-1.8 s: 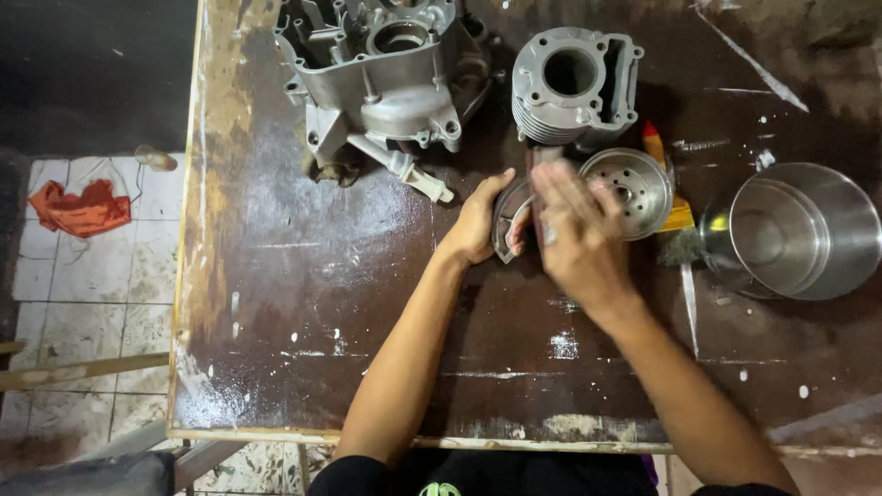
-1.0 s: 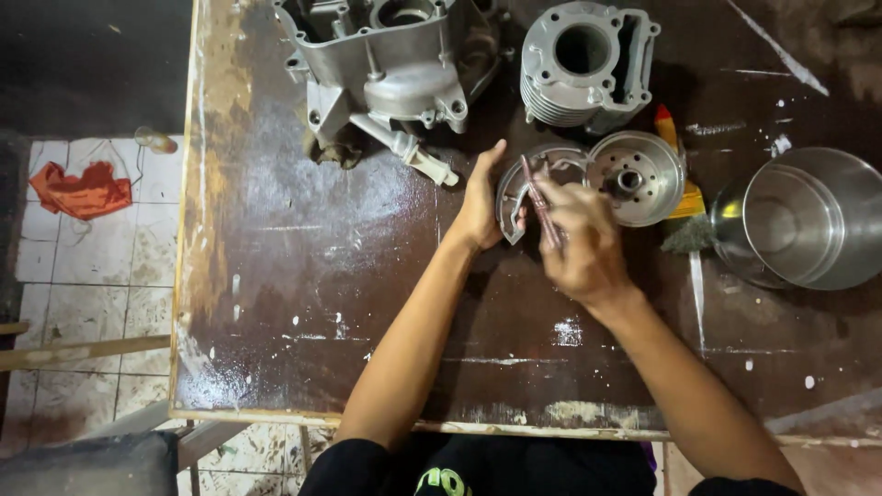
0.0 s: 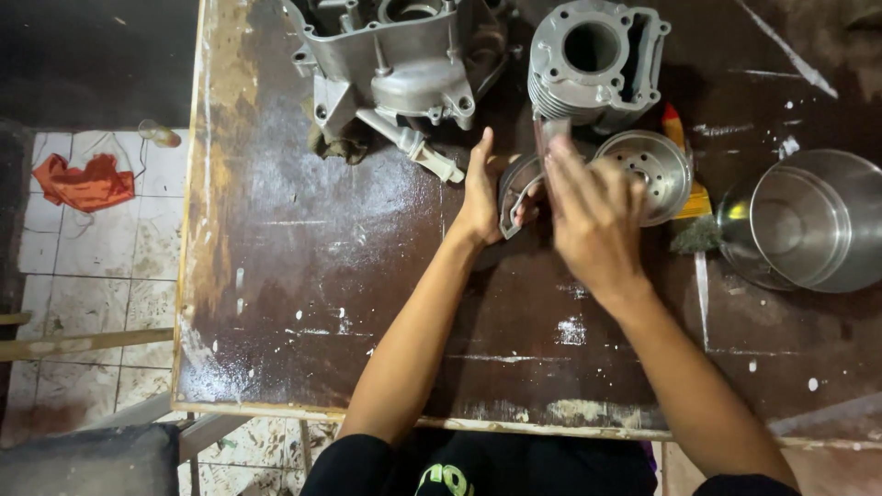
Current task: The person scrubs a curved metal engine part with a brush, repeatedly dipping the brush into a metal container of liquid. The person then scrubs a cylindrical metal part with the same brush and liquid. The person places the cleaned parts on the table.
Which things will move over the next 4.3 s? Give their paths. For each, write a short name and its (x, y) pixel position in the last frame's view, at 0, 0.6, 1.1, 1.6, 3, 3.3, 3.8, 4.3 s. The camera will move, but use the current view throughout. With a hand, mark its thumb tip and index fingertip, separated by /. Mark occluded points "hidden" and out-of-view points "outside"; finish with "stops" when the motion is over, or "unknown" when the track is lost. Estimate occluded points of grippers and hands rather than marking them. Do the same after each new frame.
curved metal brake shoe: (517, 183) (506, 189) (529, 165) (514, 170) (506, 179) (510, 180) (521, 180) (508, 193)
folded piece of sandpaper: (550, 149) (526, 159) (518, 167) (556, 144) (528, 150) (532, 151) (547, 133) (503, 165)
left hand: (483, 131)/(528, 183) (462, 127)/(527, 166) (465, 126)/(534, 141) (445, 130)/(518, 171) (444, 142)/(514, 179) (447, 146)/(527, 179) (450, 143)/(527, 185) (439, 141)/(498, 173)
right hand: (566, 190)/(551, 156) (545, 204)/(529, 175) (524, 209)/(517, 182) (563, 171)/(557, 141) (535, 199)/(527, 164) (537, 195)/(534, 156) (562, 188)/(556, 131) (520, 218)/(507, 170)

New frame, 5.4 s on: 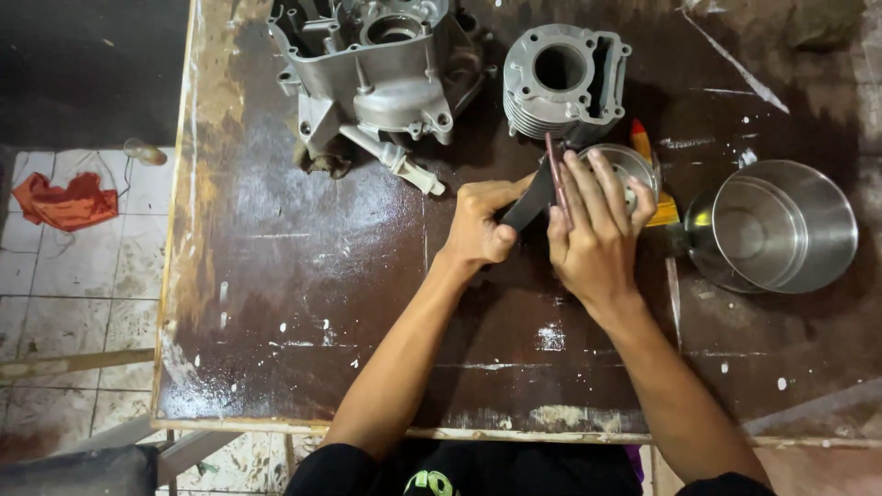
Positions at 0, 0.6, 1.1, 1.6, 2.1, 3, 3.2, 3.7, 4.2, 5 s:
curved metal brake shoe: (529, 204) (529, 193) (510, 176) (489, 171) (482, 174) (512, 191) (509, 190) (504, 193) (491, 174) (485, 163)
folded piece of sandpaper: (558, 179) (632, 149) (760, 232) (741, 221) (820, 169) (529, 197) (541, 195) (532, 198) (592, 191) (757, 164)
left hand: (514, 231)/(537, 178) (495, 221)/(528, 169) (458, 158)/(515, 165) (434, 156)/(487, 186) (437, 149)/(500, 156) (482, 155)/(524, 180) (474, 155)/(521, 181) (468, 154)/(519, 189) (462, 153)/(508, 173) (469, 143)/(521, 138)
right hand: (559, 203)/(562, 167) (637, 187)/(633, 147) (745, 250)/(753, 221) (727, 243)/(745, 194) (805, 186)/(822, 174) (537, 212)/(528, 186) (537, 219)/(520, 188) (537, 220)/(510, 193) (589, 212)/(589, 178) (752, 192)/(760, 184)

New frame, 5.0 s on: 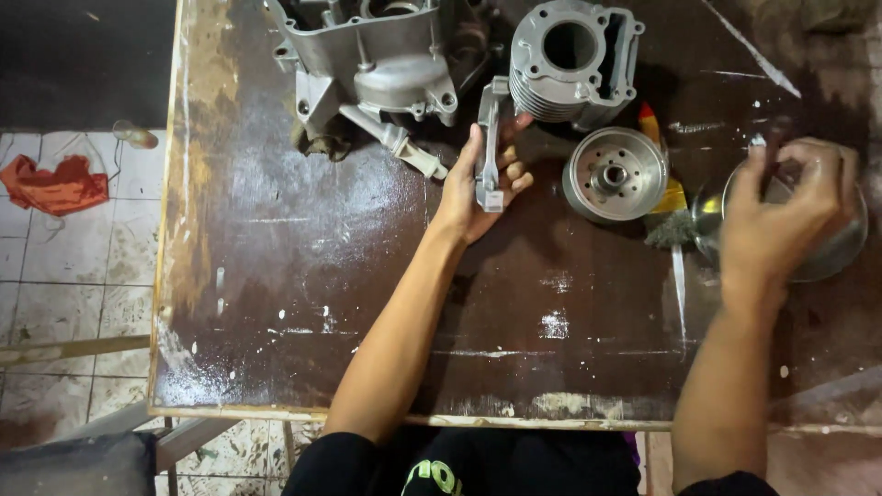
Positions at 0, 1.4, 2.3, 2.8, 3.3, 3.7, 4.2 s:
curved metal brake shoe: (491, 143) (541, 165) (526, 157) (518, 163) (517, 165) (500, 156) (533, 165)
folded piece of sandpaper: (773, 149) (526, 213) (531, 217) (606, 149) (788, 208) (762, 222) (591, 169)
left hand: (475, 122)/(529, 117) (507, 161)/(531, 153) (505, 146)/(525, 163) (505, 140)/(528, 166) (491, 140)/(522, 143) (469, 137)/(500, 132) (507, 147)/(537, 143)
right hand: (766, 178)/(775, 170) (537, 217)/(532, 211) (527, 237)/(518, 217) (611, 193)/(606, 160) (782, 221)/(780, 218) (747, 236)/(760, 210) (604, 190)/(585, 155)

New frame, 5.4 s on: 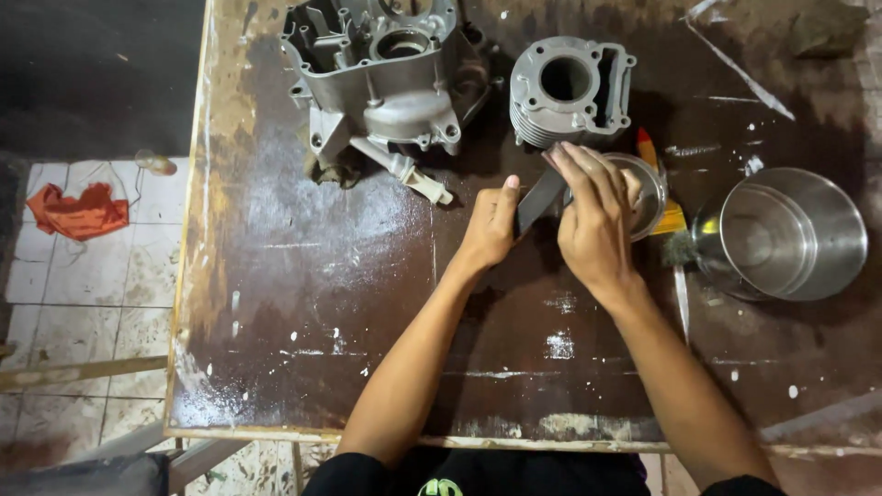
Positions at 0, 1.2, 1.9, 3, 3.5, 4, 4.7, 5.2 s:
curved metal brake shoe: (539, 198) (531, 200) (539, 206) (543, 215) (539, 218) (544, 211) (518, 240) (525, 227)
folded piece of sandpaper: (557, 165) (546, 174) (568, 164) (575, 181) (566, 197) (579, 222) (542, 213) (555, 214)
left hand: (512, 181)/(516, 224) (508, 185)/(522, 223) (522, 193)/(520, 232) (526, 198)/(519, 239) (522, 205)/(526, 240) (533, 207)/(547, 217) (529, 213)/(550, 214) (527, 209)/(547, 207)
right hand: (577, 199)/(559, 157) (553, 214)/(524, 184) (562, 212)/(545, 163) (584, 214)/(569, 173) (568, 225)/(561, 178) (577, 214)/(589, 226) (530, 243)/(544, 225) (548, 228)/(569, 230)

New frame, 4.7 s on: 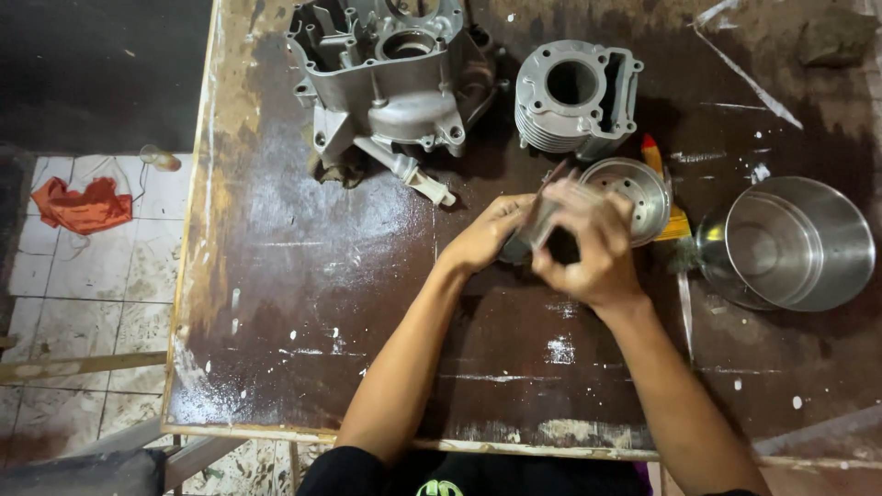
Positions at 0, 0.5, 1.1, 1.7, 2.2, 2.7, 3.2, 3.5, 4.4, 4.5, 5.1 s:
curved metal brake shoe: (521, 237) (528, 224) (522, 232) (521, 233) (509, 238) (513, 227) (521, 188) (517, 190) (511, 183) (511, 179) (512, 176)
folded piece of sandpaper: (546, 209) (560, 210) (552, 232) (553, 230) (524, 230) (523, 207) (500, 254) (524, 210) (522, 201) (523, 211) (523, 192)
left hand: (533, 210)/(554, 212) (531, 206)/(550, 205) (530, 200)/(550, 210) (531, 203)/(550, 215) (520, 197)/(539, 199) (517, 188)/(538, 196) (511, 182)/(528, 192) (514, 182)/(531, 184) (500, 165)/(515, 181) (503, 165)/(513, 187) (511, 170)/(519, 191)
right hand: (534, 239)/(548, 221) (552, 225)/(573, 227) (549, 227)/(554, 203) (556, 228)/(557, 212) (528, 226)/(533, 202) (511, 237)/(516, 209) (504, 266)/(500, 242) (512, 249)/(527, 207) (504, 263)/(523, 208) (502, 268)/(524, 212) (508, 256)/(528, 195)

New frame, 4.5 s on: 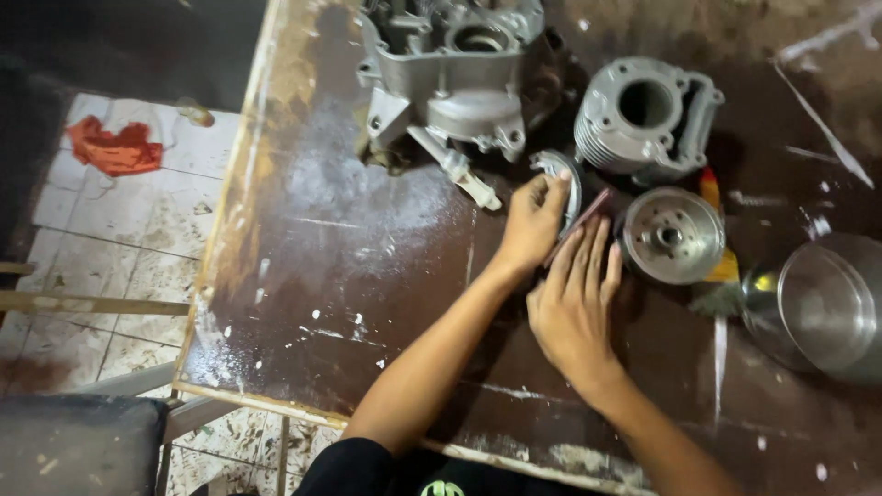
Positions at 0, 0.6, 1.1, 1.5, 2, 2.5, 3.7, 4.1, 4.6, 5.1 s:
curved metal brake shoe: (568, 190) (570, 187) (571, 185) (577, 185) (587, 199) (588, 200) (593, 209) (572, 213) (568, 223) (600, 210)
folded piece of sandpaper: (579, 225) (585, 206) (593, 222) (600, 212) (599, 226) (597, 220) (606, 235) (590, 232) (587, 228) (558, 240)
left hand: (563, 174)/(568, 198) (570, 181)/(573, 203) (575, 186)/(576, 204) (585, 192)/(584, 205) (590, 195)/(582, 210) (586, 195)/(584, 206) (580, 191)/(587, 214) (571, 184)/(583, 217) (578, 187)/(598, 215) (589, 223)/(589, 198)
right hand: (545, 279)/(581, 227) (557, 269)/(591, 210) (588, 241)/(587, 221) (594, 228)/(618, 200) (595, 235)/(615, 217) (592, 237)/(609, 225) (590, 254)/(619, 229) (580, 259)/(595, 215) (570, 256)/(586, 238) (549, 280)/(557, 242)

